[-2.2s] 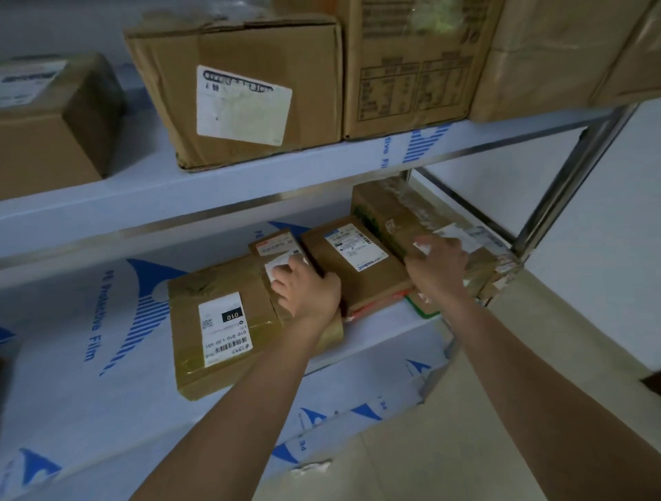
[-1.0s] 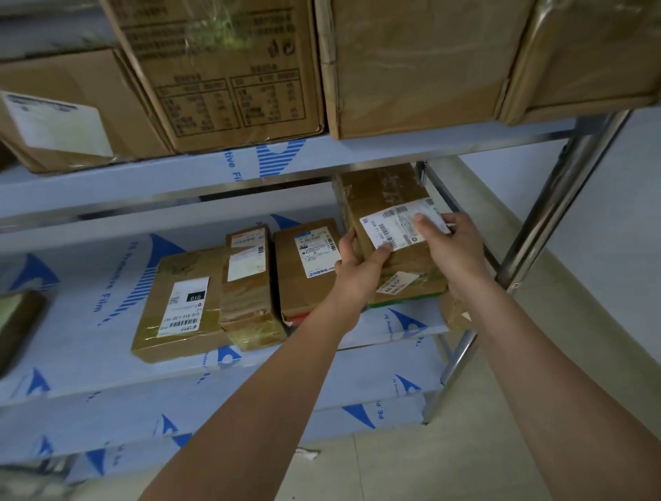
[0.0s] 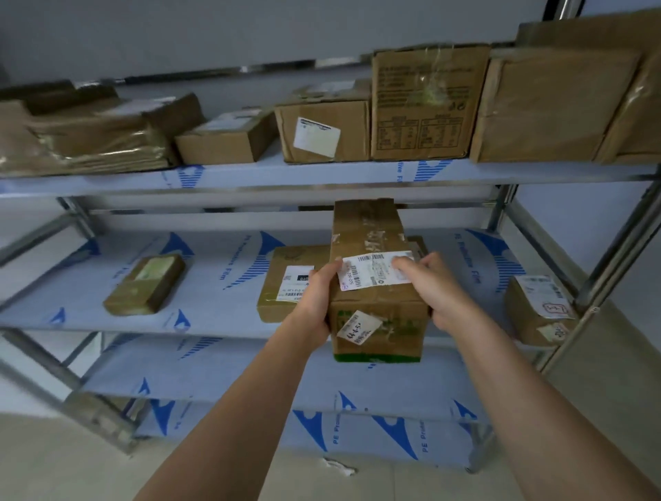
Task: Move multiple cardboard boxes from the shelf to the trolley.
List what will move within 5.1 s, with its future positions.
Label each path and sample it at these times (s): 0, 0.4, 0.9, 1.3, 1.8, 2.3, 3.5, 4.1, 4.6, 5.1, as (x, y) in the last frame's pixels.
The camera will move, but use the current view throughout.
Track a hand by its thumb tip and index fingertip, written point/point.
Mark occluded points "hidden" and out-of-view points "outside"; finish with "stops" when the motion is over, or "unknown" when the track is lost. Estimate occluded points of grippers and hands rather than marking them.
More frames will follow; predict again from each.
taped cardboard box with green bottom edge: (374, 279) (235, 317) outside outside outside hidden hidden hidden hidden hidden
left hand: (345, 262)/(346, 273) (193, 295)/(224, 308) outside outside outside unknown
right hand: (392, 259)/(405, 266) (259, 282)/(273, 277) outside outside outside unknown

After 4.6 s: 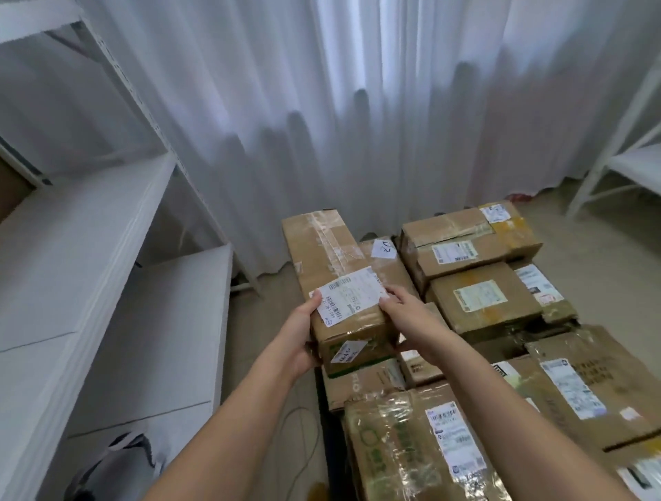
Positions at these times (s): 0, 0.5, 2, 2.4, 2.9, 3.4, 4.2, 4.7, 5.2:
taped cardboard box with green bottom edge: (337, 289) (338, 289) (391, 267) (391, 262) (402, 270) (402, 270) hidden hidden hidden
left hand: (321, 294)/(340, 308) (329, 304)/(338, 315) (395, 284)/(375, 280) (400, 278)/(382, 278) (492, 284)/(473, 283) outside unknown
right hand: (381, 294)/(376, 286) (368, 306)/(371, 298) (421, 309)/(431, 292) (442, 301)/(446, 290) (565, 321)/(552, 298) outside unknown

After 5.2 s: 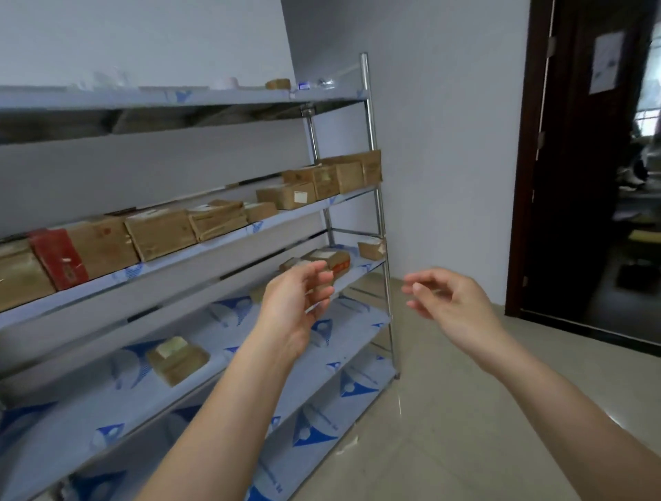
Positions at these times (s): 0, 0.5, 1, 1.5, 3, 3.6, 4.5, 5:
long cardboard box with black mark under tape: (368, 167) (368, 167) (368, 167) (368, 167) (376, 161) (384, 165) (372, 163) (254, 288)
left hand: (316, 269)/(328, 265) (360, 198)/(364, 194) (348, 171)/(350, 167) (359, 151)/(358, 149) (368, 147)/(357, 157) (376, 160)/(369, 159) (364, 160)/(351, 160) (262, 281)/(237, 295)
right hand: (415, 286)/(403, 280) (416, 192)/(414, 176) (383, 177)/(385, 164) (384, 161)/(387, 154) (386, 149)/(387, 158) (391, 159)/(391, 160) (390, 153)/(389, 154) (291, 254)/(272, 259)

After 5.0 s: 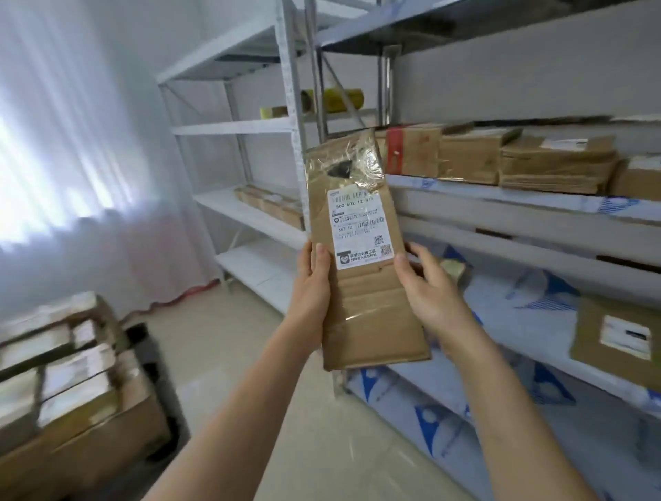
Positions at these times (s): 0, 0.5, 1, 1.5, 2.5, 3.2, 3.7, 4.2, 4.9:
long cardboard box with black mark under tape: (365, 251) (196, 276) (53, 325) outside outside outside outside outside outside
left hand: (324, 242)/(324, 239) (173, 275)/(176, 280) (25, 327)/(23, 331) outside outside outside outside outside outside
right hand: (395, 247)/(395, 237) (218, 276)/(215, 265) (84, 315)/(75, 311) outside outside outside outside outside outside

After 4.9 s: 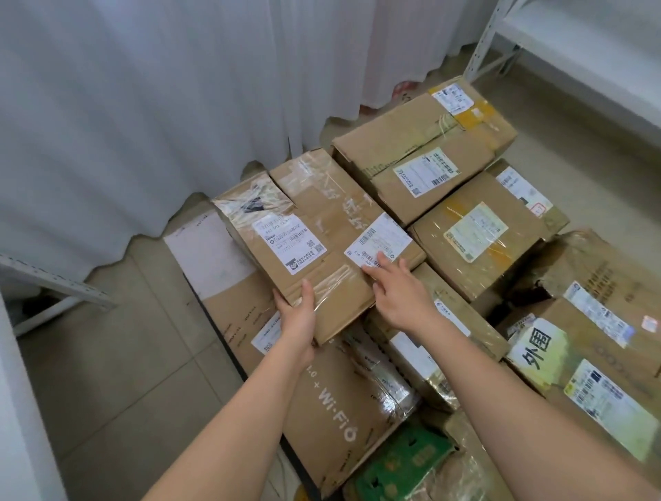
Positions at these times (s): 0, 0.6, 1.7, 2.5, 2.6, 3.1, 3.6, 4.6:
long cardboard box with black mark under tape: (295, 256) (292, 259) (264, 242) stops
left hand: (312, 270)/(283, 278) (311, 282)/(264, 298) unknown
right hand: (373, 280)/(363, 260) (386, 288)/(381, 255) unknown

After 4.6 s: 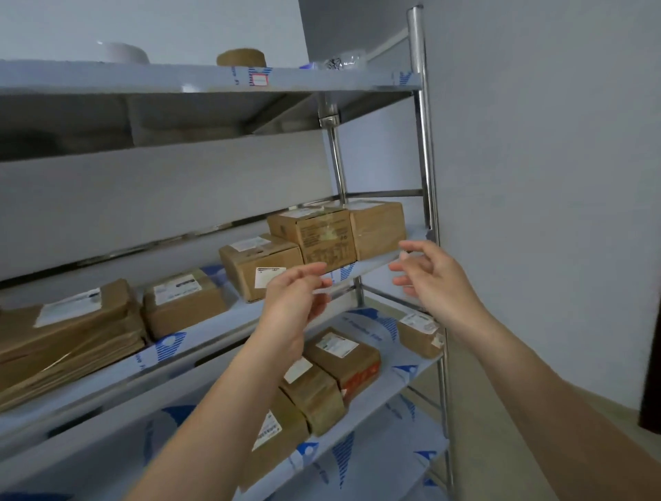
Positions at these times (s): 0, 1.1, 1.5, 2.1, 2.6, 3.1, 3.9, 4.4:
wide cardboard box with blue check on label: (375, 227) (375, 219) (383, 212) (397, 227) (410, 238) (353, 280) hidden hidden
left hand: (318, 278)/(326, 265) (369, 213)/(360, 206) (375, 210)/(365, 207) (387, 227)/(366, 223) (403, 232)/(379, 235) (339, 286)/(297, 282) unknown
right hand: (400, 253)/(394, 241) (391, 200)/(396, 201) (401, 209)/(402, 202) (422, 223)/(408, 230) (434, 226)/(429, 231) (385, 264)/(388, 269) unknown

